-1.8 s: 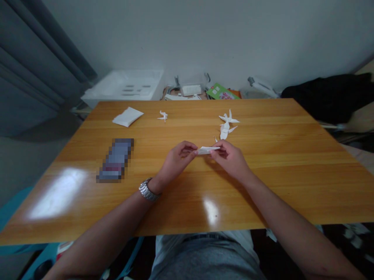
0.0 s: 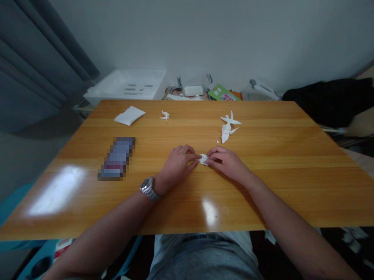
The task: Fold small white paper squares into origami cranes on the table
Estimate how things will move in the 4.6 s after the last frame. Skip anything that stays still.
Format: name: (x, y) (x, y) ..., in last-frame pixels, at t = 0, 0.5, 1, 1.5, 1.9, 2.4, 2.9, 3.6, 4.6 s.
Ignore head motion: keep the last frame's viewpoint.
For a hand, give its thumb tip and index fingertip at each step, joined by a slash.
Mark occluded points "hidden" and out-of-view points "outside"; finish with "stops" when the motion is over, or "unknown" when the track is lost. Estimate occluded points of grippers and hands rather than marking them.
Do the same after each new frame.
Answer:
left hand: (197, 162)/(202, 158) (201, 165)/(201, 157) (196, 161)/(202, 156) (203, 168)/(203, 165) (202, 165)/(200, 164) (200, 162)/(198, 161) (199, 166)/(198, 167) (197, 166)/(200, 161) (194, 158)/(192, 161)
right hand: (207, 161)/(207, 165) (208, 159)/(206, 156) (209, 161)/(205, 161) (207, 163)/(207, 161) (206, 164)/(205, 161) (207, 165)/(203, 167) (206, 165)/(203, 167) (204, 163)/(203, 164) (200, 159)/(203, 162)

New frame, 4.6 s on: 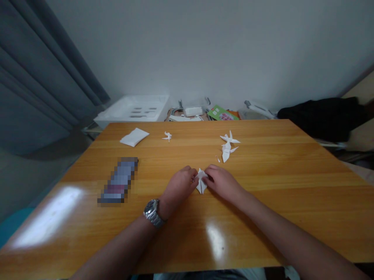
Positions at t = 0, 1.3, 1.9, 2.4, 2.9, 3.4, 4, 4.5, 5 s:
left hand: (197, 178)/(196, 181) (199, 173)/(201, 168) (199, 179)/(199, 175) (201, 175)/(201, 172) (203, 176)/(203, 173) (201, 176)/(202, 170) (200, 176)/(203, 172) (202, 176)/(206, 174) (202, 177)/(206, 173)
right hand: (204, 179)/(207, 182) (204, 178)/(204, 174) (203, 184)/(201, 176) (203, 175)/(201, 172) (207, 176)/(205, 173) (206, 174)/(205, 174) (207, 175)/(205, 178) stops

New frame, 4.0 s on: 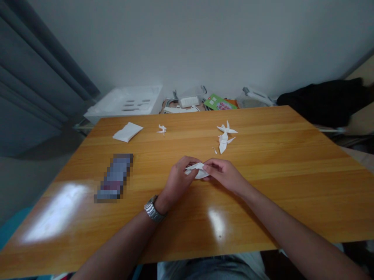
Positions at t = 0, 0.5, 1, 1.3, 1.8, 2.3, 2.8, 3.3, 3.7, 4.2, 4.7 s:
partly folded white origami paper: (199, 170) (199, 171) (200, 171) (201, 170) (201, 170) (201, 170) (201, 166) (203, 171) (205, 177) (204, 172) (205, 173)
left hand: (197, 169)/(199, 164) (198, 169)/(202, 166) (198, 169)/(202, 165) (205, 174)/(206, 164) (201, 165)/(200, 165) (200, 165)/(199, 166) (198, 162)/(196, 163) (202, 166)/(201, 166) stops
right hand: (203, 168)/(202, 171) (202, 169)/(201, 172) (203, 168)/(203, 172) (205, 167)/(204, 170) (206, 168)/(204, 169) (208, 166)/(206, 168) (212, 162)/(209, 166) (207, 168)/(207, 171) (205, 171)/(205, 173) (207, 167)/(208, 170) (206, 169)/(206, 173)

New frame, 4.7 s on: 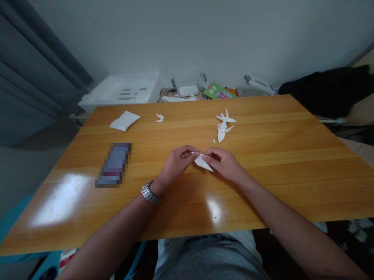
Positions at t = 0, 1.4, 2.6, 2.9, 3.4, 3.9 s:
partly folded white origami paper: (202, 161) (204, 161) (202, 159) (199, 154) (201, 155) (201, 159)
right hand: (203, 157)/(203, 161) (207, 157)/(204, 158) (210, 149)/(208, 155) (203, 160)/(203, 155) (204, 156)/(202, 151) (205, 158)/(201, 155)

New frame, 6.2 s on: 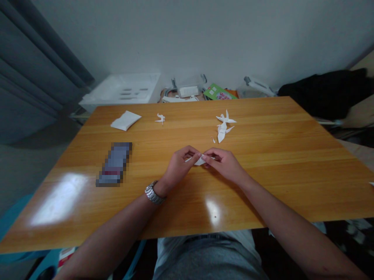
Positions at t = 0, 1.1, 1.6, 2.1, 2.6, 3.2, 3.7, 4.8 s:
partly folded white origami paper: (199, 160) (201, 154) (195, 148) (199, 149) (199, 151) (194, 157) stops
left hand: (201, 155)/(199, 157) (198, 152)/(196, 155) (191, 146)/(188, 149) (194, 147)/(191, 149) (194, 151)/(194, 149) (191, 158)/(193, 155) (195, 162)/(197, 160) (194, 164)/(195, 164)
right hand: (203, 157)/(202, 160) (208, 153)/(205, 154) (208, 152)/(205, 150) (211, 145)/(209, 149) (202, 151)/(203, 153) (204, 157)/(202, 154) (202, 163)/(198, 162) (198, 163)/(197, 164)

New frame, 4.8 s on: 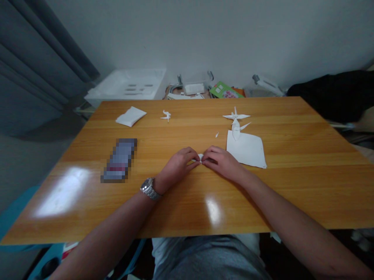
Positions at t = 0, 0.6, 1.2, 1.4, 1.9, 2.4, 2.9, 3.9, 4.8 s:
left hand: (200, 163)/(200, 163) (200, 159)/(199, 161) (200, 157)/(197, 158) (199, 157)/(199, 154) (197, 165)/(198, 161) (194, 175)/(201, 164) (200, 173)/(203, 160) (198, 170)/(201, 158) (200, 162)/(201, 159)
right hand: (204, 162)/(202, 163) (204, 159)/(203, 161) (205, 159)/(203, 160) (205, 163)/(203, 165) (209, 169)/(202, 161) (208, 174)/(202, 162) (207, 175)/(200, 166) (209, 165)/(201, 157) (204, 160)/(203, 161)

